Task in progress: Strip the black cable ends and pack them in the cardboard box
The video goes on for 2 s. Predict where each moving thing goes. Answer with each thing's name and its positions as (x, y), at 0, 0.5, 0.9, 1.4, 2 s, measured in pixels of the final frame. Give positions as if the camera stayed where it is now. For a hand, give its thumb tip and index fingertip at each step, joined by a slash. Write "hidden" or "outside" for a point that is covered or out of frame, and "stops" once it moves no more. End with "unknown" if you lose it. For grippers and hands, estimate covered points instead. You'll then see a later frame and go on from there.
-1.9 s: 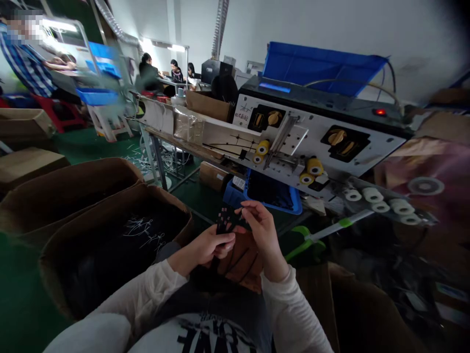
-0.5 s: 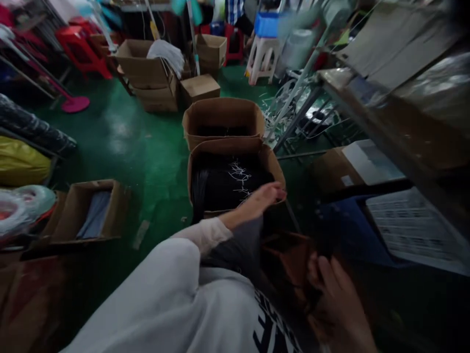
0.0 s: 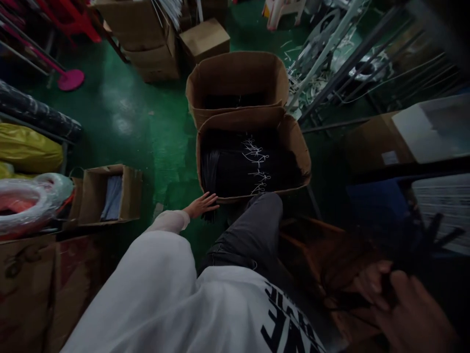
loose bunch of black cables: (209, 213) (212, 211) (224, 162) (395, 210) (458, 294)
small bunch of black cables: (380, 267) (384, 265) (423, 281) outside hidden
left hand: (203, 209)/(218, 207) (213, 207)/(220, 211) (221, 168)/(223, 165) (426, 233)/(381, 235) outside/(437, 312)

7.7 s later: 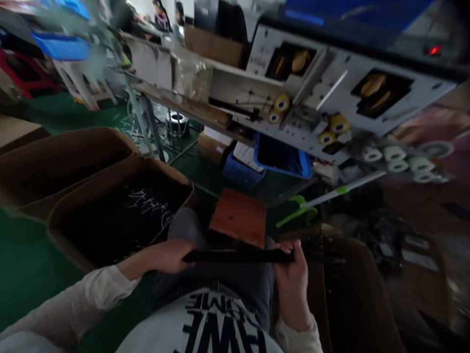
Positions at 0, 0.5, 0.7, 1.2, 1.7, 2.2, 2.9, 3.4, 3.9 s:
loose bunch of black cables: (239, 256) (192, 292) (190, 297) (172, 287) stops
black cable bundle with white tie: hidden hidden hidden (150, 211) (149, 207) (145, 201) (146, 200) hidden hidden
black cable bundle with white tie: hidden hidden hidden hidden hidden hidden hidden (155, 210) (142, 205)
left hand: (194, 272)/(196, 267) (189, 299)/(187, 280) (180, 284)/(184, 261) (152, 210)/(149, 206) (150, 213)/(147, 210) (132, 225)/(131, 219) (134, 208)/(133, 203) (152, 209)/(151, 205) (142, 216)/(141, 210)

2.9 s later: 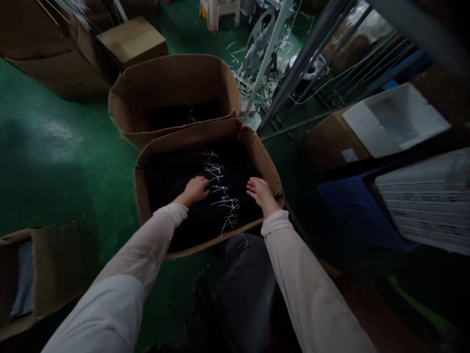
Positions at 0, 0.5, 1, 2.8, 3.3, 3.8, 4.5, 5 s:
left hand: (207, 188)/(208, 180) (223, 198)/(223, 192) (211, 210)/(213, 200) (244, 305)/(254, 274) (255, 331)/(258, 279) (245, 309)/(243, 263) (229, 267)/(226, 244) (214, 221)/(214, 213)
right hand: (250, 178)/(250, 179) (232, 197)/(234, 197) (235, 181)/(237, 183) unknown

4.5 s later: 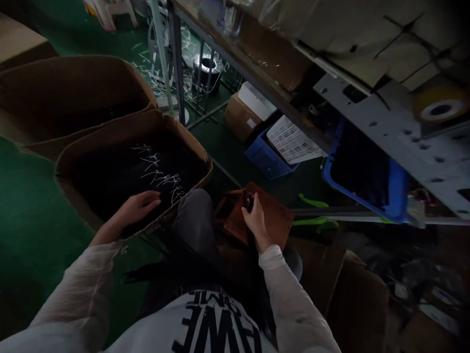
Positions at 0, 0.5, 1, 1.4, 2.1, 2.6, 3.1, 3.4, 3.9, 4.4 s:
small bunch of black cables: (252, 235) (241, 221) hidden hidden hidden hidden hidden hidden hidden hidden
black cable bundle with white tie: hidden (169, 191) (172, 186) (172, 184) (159, 184) (159, 168) (143, 154) (143, 154) (143, 154) hidden
left hand: (161, 202)/(161, 195) (157, 194)/(157, 189) (172, 188)/(168, 180) (173, 188)/(170, 180) (160, 197)/(159, 185) (140, 191)/(142, 179) (127, 165)/(120, 151) (172, 198)/(170, 187) (178, 194)/(174, 187) (172, 189)/(171, 184)
right hand: (244, 207)/(254, 192) (230, 194)/(231, 184) (193, 184)/(191, 181) (188, 175)/(187, 173) (161, 163)/(164, 167) (176, 144)/(174, 145) (175, 141)/(178, 141) (188, 162)/(188, 162) (189, 172)/(188, 172) (175, 177)/(181, 183)

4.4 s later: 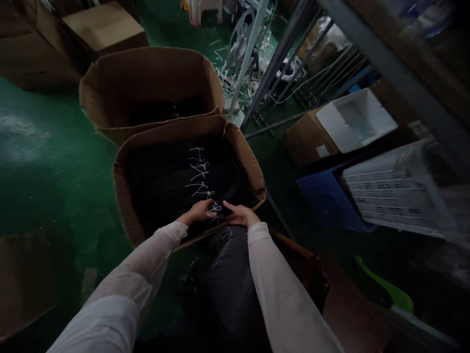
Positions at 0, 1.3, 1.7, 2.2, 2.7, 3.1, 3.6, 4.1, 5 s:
black cable bundle with white tie: (216, 210) (198, 155) (198, 152) (198, 152) hidden hidden hidden hidden hidden
black cable bundle with white tie: hidden hidden (209, 196) (211, 193) (203, 192) (191, 200) (212, 173) (193, 150) (193, 146)
left hand: (216, 215)/(215, 205) (164, 167)/(162, 149) (206, 202)/(207, 184) (206, 199)/(210, 188) (200, 198)/(202, 182) (196, 207)/(186, 188) (166, 191)/(170, 175) (162, 166)/(158, 143) (193, 191)/(192, 183)
right hand: (224, 202)/(227, 210) (236, 149)/(239, 152) (237, 188)/(236, 188) (228, 195)/(228, 195) (213, 183)/(211, 188) (202, 182)/(203, 180) (248, 150)/(245, 152) unknown

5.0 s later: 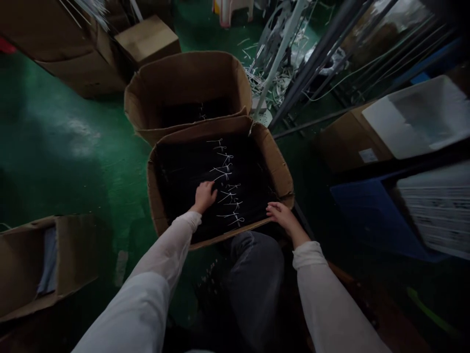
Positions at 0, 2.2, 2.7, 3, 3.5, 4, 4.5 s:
loose bunch of black cables: (217, 304) (217, 304) (217, 304) (217, 304) outside (222, 341) outside
small bunch of black cables: hidden hidden outside outside outside (267, 350) outside
black cable bundle with white tie: (226, 190) (233, 137) (226, 156) (226, 156) hidden hidden hidden
left hand: (216, 191)/(215, 183) (184, 161)/(185, 144) unknown

